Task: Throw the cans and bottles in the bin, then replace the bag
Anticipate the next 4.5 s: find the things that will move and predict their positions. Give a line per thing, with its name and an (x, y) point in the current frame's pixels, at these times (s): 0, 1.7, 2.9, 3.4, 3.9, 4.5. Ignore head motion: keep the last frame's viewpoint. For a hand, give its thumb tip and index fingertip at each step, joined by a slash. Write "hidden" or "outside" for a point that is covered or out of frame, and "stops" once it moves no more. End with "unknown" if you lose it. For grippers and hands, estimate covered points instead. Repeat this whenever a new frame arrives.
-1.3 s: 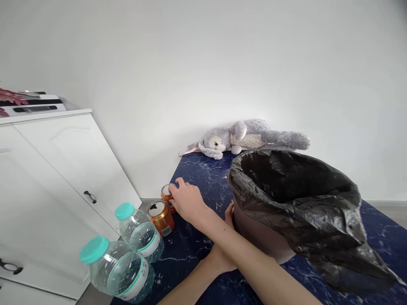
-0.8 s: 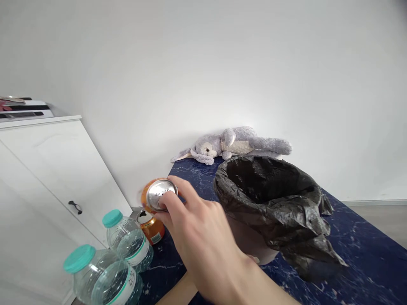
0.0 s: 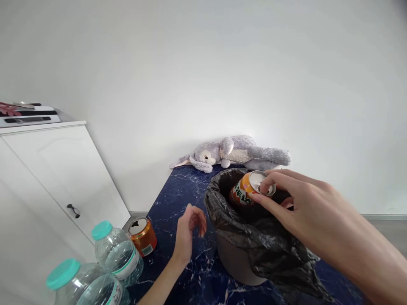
orange soda can: (143, 236) (135, 231) (137, 234) (190, 178) (235, 194) (233, 204)
brown plastic waste bin: (245, 252) hidden (232, 242) (232, 242) (232, 242) hidden
right hand: (253, 193)/(265, 197) (142, 232)/(139, 231) (145, 234)/(135, 222) (195, 192)/(186, 179) (239, 182)/(237, 175) (160, 214)/(152, 219)

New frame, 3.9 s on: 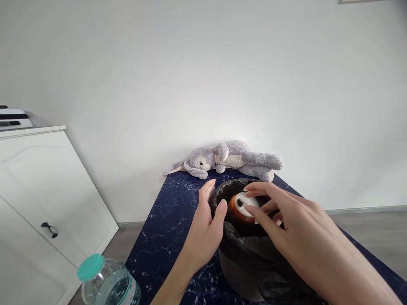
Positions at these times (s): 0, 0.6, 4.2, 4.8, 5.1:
left hand: (223, 199)/(215, 180) (223, 206)/(219, 184) (219, 195)/(224, 187) stops
right hand: (251, 201)/(247, 193) (171, 248)/(159, 254) (129, 277)/(114, 265) unknown

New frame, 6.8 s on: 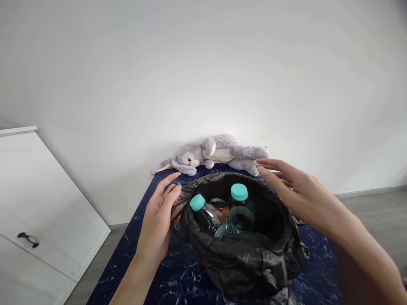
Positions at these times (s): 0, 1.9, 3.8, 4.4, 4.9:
black trash bag: (237, 241) (230, 270) (239, 220) (222, 235) (221, 231)
left hand: (182, 182)/(179, 173) (146, 196)/(151, 184) (180, 199)/(190, 190) (108, 185)/(127, 203) (106, 188)/(124, 209)
right hand: (259, 169)/(253, 163) (309, 256)/(304, 199) (316, 206)/(290, 183) (377, 184)/(363, 189) (327, 253)/(327, 254)

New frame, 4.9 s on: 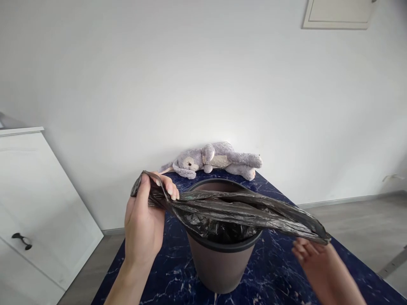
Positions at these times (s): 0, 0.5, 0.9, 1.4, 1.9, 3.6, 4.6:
black trash bag: (224, 214) (224, 211) (219, 214) (212, 223) (215, 222) (224, 222) (222, 222)
left hand: (149, 173)/(162, 187) (150, 170)/(162, 182) (154, 169)/(158, 191) (190, 191)/(193, 213) (193, 212)/(194, 224) (214, 218)/(213, 211) (206, 200)/(208, 179)
right hand: (305, 236)/(306, 238) (273, 202)/(263, 188) (273, 162)/(267, 175) (205, 184)/(208, 190) (211, 171)/(201, 172) (206, 187)/(216, 221) (233, 208)/(218, 209)

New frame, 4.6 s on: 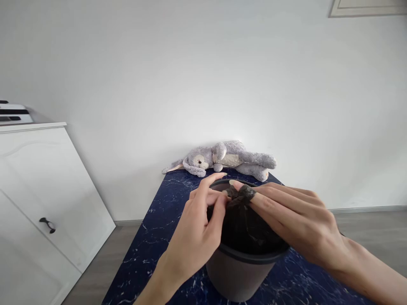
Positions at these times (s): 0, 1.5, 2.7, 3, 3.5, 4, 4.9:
black trash bag: (245, 220) (242, 223) (240, 222) (237, 221) (238, 217) (242, 221) (236, 220)
left hand: (227, 196)/(228, 174) (224, 198)/(233, 202) (225, 196)/(233, 202) (218, 193)/(223, 195) (203, 187)/(209, 189) (221, 198)/(218, 207) (226, 187)/(234, 191)
right hand: (256, 206)/(242, 206) (276, 221)/(259, 204) (273, 231)/(267, 239) (271, 249)/(276, 257) (287, 235)/(285, 237) (268, 222)/(264, 223) (261, 223)/(270, 239)

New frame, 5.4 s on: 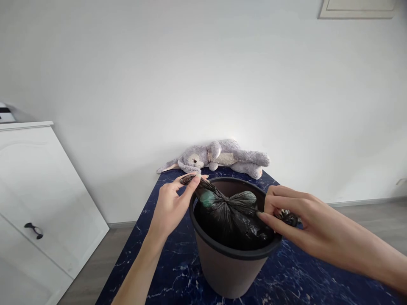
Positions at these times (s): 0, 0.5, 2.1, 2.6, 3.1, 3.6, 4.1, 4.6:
black trash bag: (230, 218) (226, 221) (372, 265) (334, 245) (338, 251) stops
brown plastic waste bin: (232, 257) (232, 257) (232, 257) (232, 257) (232, 257) (232, 257) (224, 225) (223, 222)
left hand: (202, 175)/(207, 178) (202, 179)/(209, 175) (186, 189)/(197, 173) (186, 182)/(194, 173) (193, 180)/(198, 176) (201, 181)/(207, 184) (205, 187)/(212, 194) (210, 183)/(217, 181)
right hand: (259, 212)/(274, 227) (218, 206)/(224, 210) (398, 226)/(395, 230) (368, 228)/(364, 235) (398, 224)/(394, 218) (248, 227)/(249, 218) unknown

